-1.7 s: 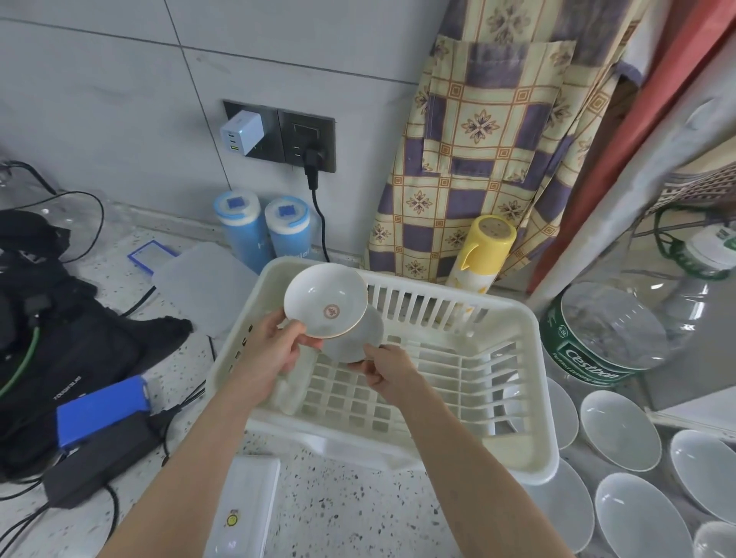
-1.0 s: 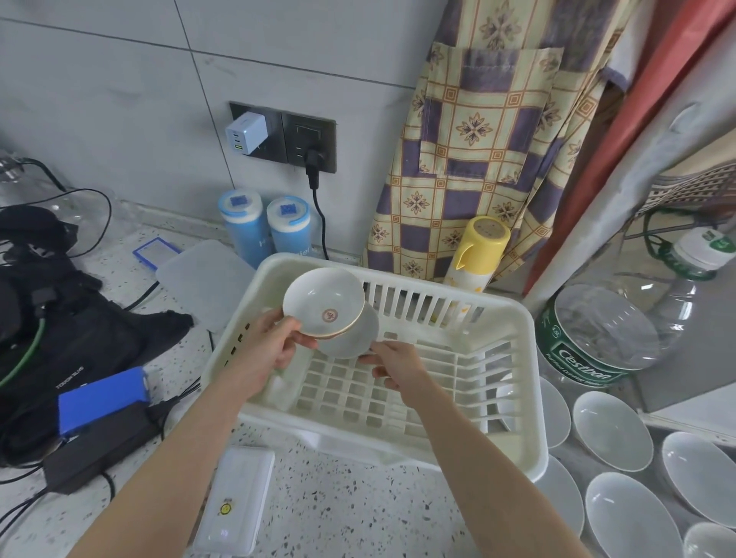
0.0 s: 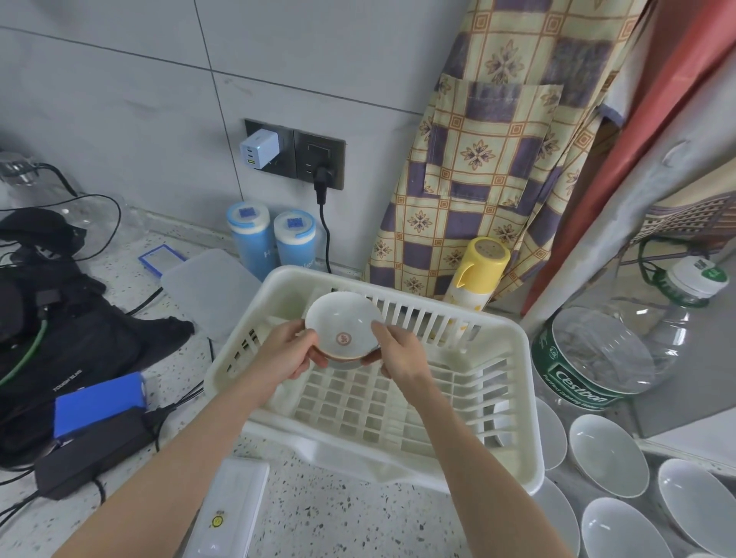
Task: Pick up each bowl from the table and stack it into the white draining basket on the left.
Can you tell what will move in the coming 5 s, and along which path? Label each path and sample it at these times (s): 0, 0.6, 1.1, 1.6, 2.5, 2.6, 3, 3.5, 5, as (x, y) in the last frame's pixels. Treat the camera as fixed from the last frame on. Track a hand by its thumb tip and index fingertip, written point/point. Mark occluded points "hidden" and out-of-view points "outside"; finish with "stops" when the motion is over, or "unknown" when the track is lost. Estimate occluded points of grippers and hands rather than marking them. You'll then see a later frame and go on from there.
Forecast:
white bowl with red emblem: (343, 326) (347, 330) (350, 334) (346, 336) (333, 354) stops
white bowl with patterned outside: hidden hidden hidden hidden outside outside outside outside (285, 333)
white bowl with patterned outside: hidden hidden hidden hidden outside outside outside outside (480, 409)
left hand: (311, 339)/(324, 332) (321, 334)/(307, 304) (326, 341)/(319, 337) (326, 346)/(315, 334) (307, 455)/(318, 457) (319, 498)/(329, 507) outside outside (251, 357)/(259, 363)
right hand: (378, 323)/(369, 336) (381, 340)/(374, 349) (382, 344)/(371, 346) (370, 337)/(377, 333) (388, 472)/(382, 443) (402, 528)/(395, 497) outside outside (494, 449)/(477, 453)

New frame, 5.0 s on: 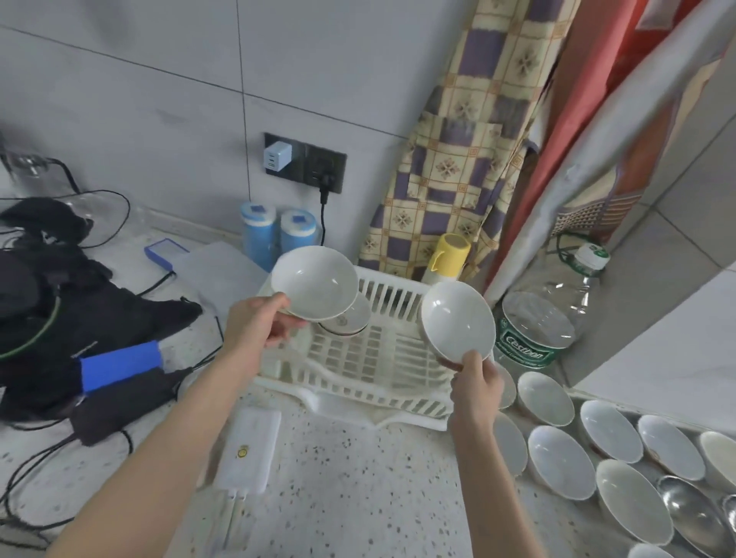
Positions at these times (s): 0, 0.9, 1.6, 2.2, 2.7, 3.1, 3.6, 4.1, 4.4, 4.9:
white bowl with patterned outside: (314, 283) (308, 251) (318, 256) (336, 280) (349, 288) (351, 294) (346, 302) stops
white bowl with patterned outside: (458, 323) (355, 296) (349, 308) (342, 323) stops
left hand: (285, 302)/(292, 308) (288, 270)/(295, 276) (295, 265)/(305, 273) (310, 282)/(319, 296) (322, 279)/(318, 277) (319, 290)/(318, 277) (326, 303)/(322, 290) (326, 306)/(319, 289) (326, 307)/(318, 289) (330, 313)/(319, 288)
right hand: (466, 359)/(455, 362) (376, 303)/(378, 303) (369, 312)/(372, 313) (375, 293)/(369, 300) (378, 306)/(372, 316) (380, 311)/(371, 320) (374, 317)/(364, 324) (372, 310)/(373, 322) (350, 313)/(356, 318) (343, 324)/(364, 311)

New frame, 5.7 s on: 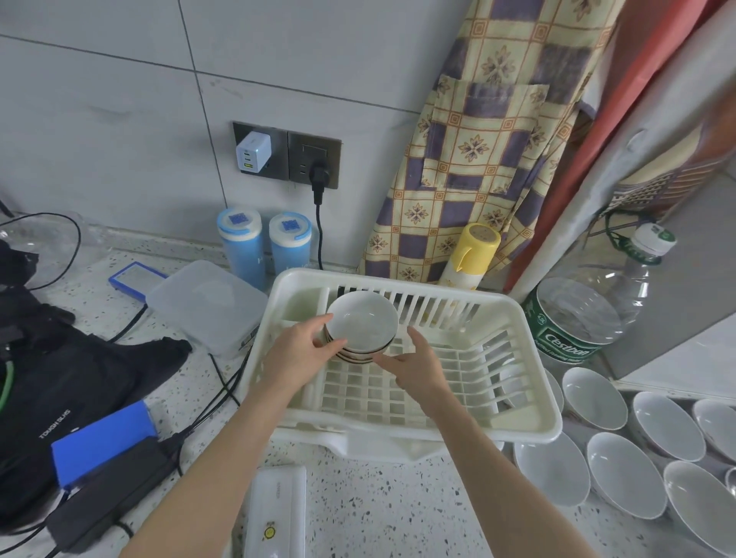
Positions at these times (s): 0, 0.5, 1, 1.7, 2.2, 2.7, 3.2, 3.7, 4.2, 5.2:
white ceramic bowl: (552, 468) (552, 468) (552, 468) (547, 461) (571, 500) (482, 423) (369, 334) (383, 298) (386, 299) (446, 327)
white ceramic bowl: (626, 475) (626, 475) (626, 475) (628, 475) (660, 450) (619, 374) (483, 337) (443, 344) (431, 344) hidden
left hand: (345, 335)/(331, 310) (404, 358)/(411, 365) (556, 493)/(556, 522) (539, 502)/(534, 484) (539, 526)/(542, 513) (444, 450)/(451, 437) (345, 365)/(354, 358) (359, 327)/(369, 324) (365, 326)/(373, 324) (419, 340)/(427, 341)
right hand: (371, 352)/(408, 322) (516, 392)/(520, 372) (604, 500)/(585, 512) (632, 513)/(624, 505) (661, 499)/(663, 495) (626, 426)/(644, 439) (504, 361)/(493, 362) (468, 368)/(461, 367) (457, 371)/(452, 367) (483, 321)/(467, 326)

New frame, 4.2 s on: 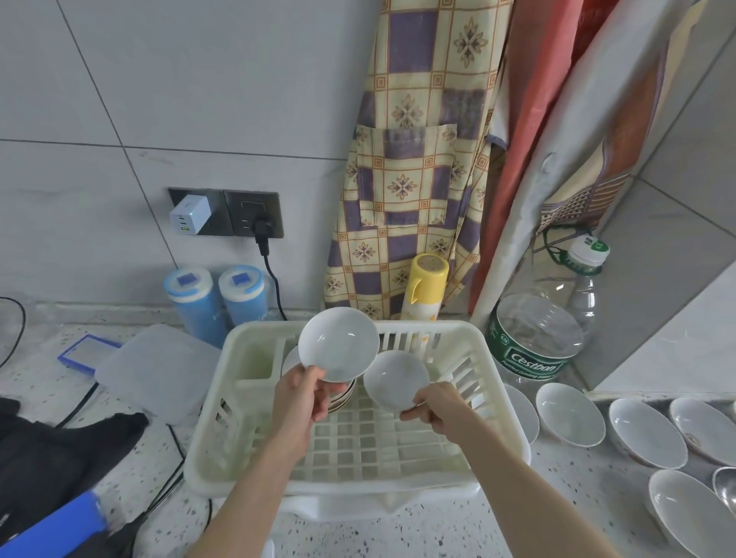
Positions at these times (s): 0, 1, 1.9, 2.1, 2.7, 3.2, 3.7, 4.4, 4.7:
white ceramic bowl: (338, 344) (402, 364) (400, 373) (399, 376) (396, 376) (400, 375) (402, 381) stops
white ceramic bowl: (396, 381) hidden (398, 406) stops
left hand: (320, 375)/(328, 371) (377, 381)/(387, 381) (379, 396)/(373, 404) (377, 394)/(379, 397) (380, 396)/(385, 396) (385, 393)/(388, 393) (384, 413)/(383, 408) (597, 524)/(598, 541) (551, 458)/(548, 467)
right hand: (425, 406)/(421, 402) (438, 353)/(425, 360) (430, 381)/(428, 369) (428, 382)/(425, 371) (426, 385)/(422, 379) (429, 386)/(424, 380) (430, 393)/(434, 378) (625, 455)/(612, 452) (611, 468)/(607, 469)

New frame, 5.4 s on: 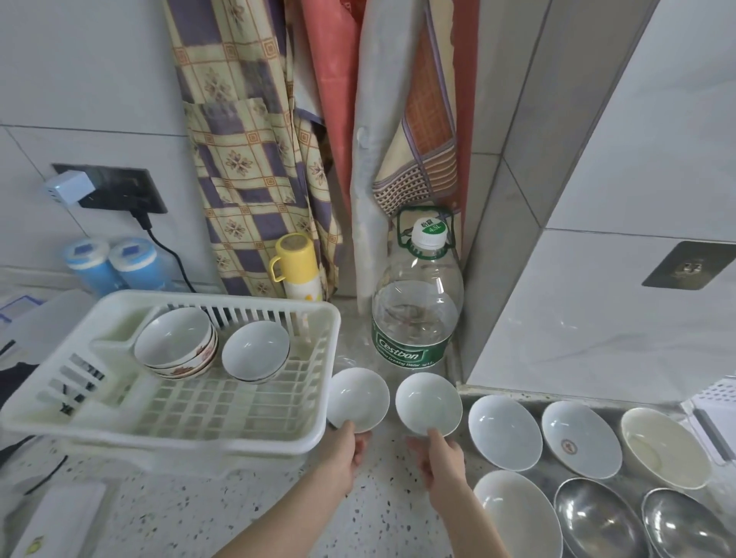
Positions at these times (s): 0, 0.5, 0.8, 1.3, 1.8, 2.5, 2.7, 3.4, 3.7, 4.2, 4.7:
white ceramic bowl: (358, 399) (356, 427) (372, 444) (259, 385) (150, 343) (159, 307) (159, 308) (177, 320) (184, 321) (213, 331) (229, 330)
white ceramic bowl: (429, 404) (440, 417) (456, 413) (364, 379) (268, 347) (238, 339) (245, 341) (253, 348) (255, 348) (245, 370) (245, 370)
left hand: (350, 434)/(355, 420) (343, 453)/(349, 448) (351, 461)/(354, 451) (240, 406)/(255, 391) (139, 367)/(152, 361) (150, 334)/(160, 332) (149, 334)/(160, 331) (157, 342)/(172, 332) (160, 341)/(176, 333) (190, 344)/(202, 333) (197, 338)/(196, 317)
right hand: (427, 435)/(420, 435) (439, 451)/(428, 448) (455, 456)/(449, 456) (366, 425)/(359, 432) (274, 387)/(270, 389) (257, 359)/(252, 355) (262, 361)/(260, 356) (266, 364)/(281, 354) (264, 367)/(286, 353) (236, 341)/(243, 335) (255, 355)/(274, 331)

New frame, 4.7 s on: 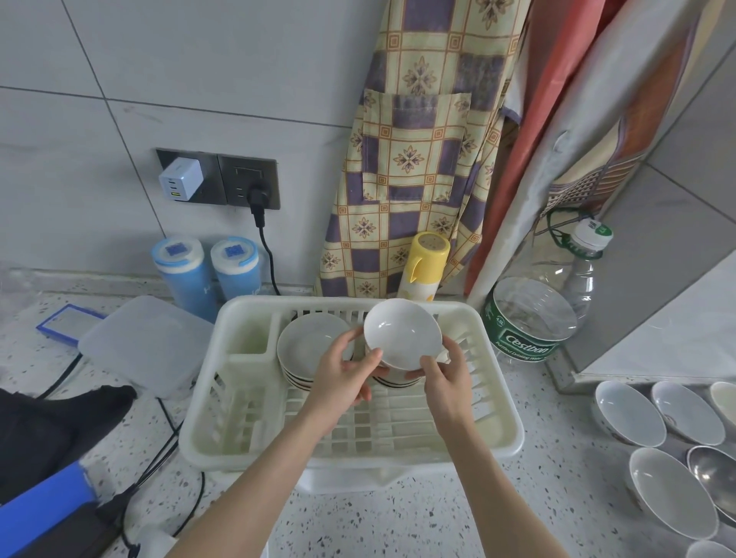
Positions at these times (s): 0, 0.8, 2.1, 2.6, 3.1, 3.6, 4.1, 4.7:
white ceramic bowl: (712, 550) (712, 550) (712, 550) (712, 550) (712, 550) (712, 550) outside (600, 525)
left hand: (382, 346)/(369, 323) (381, 366)/(379, 381) (393, 380)/(395, 380) (378, 388)/(382, 386) (454, 428)/(462, 439) outside outside outside
right hand: (424, 359)/(433, 333) (426, 357)/(430, 343) (419, 364)/(410, 370) (449, 354)/(463, 345) (584, 469)/(576, 450) outside outside (704, 532)/(691, 536)

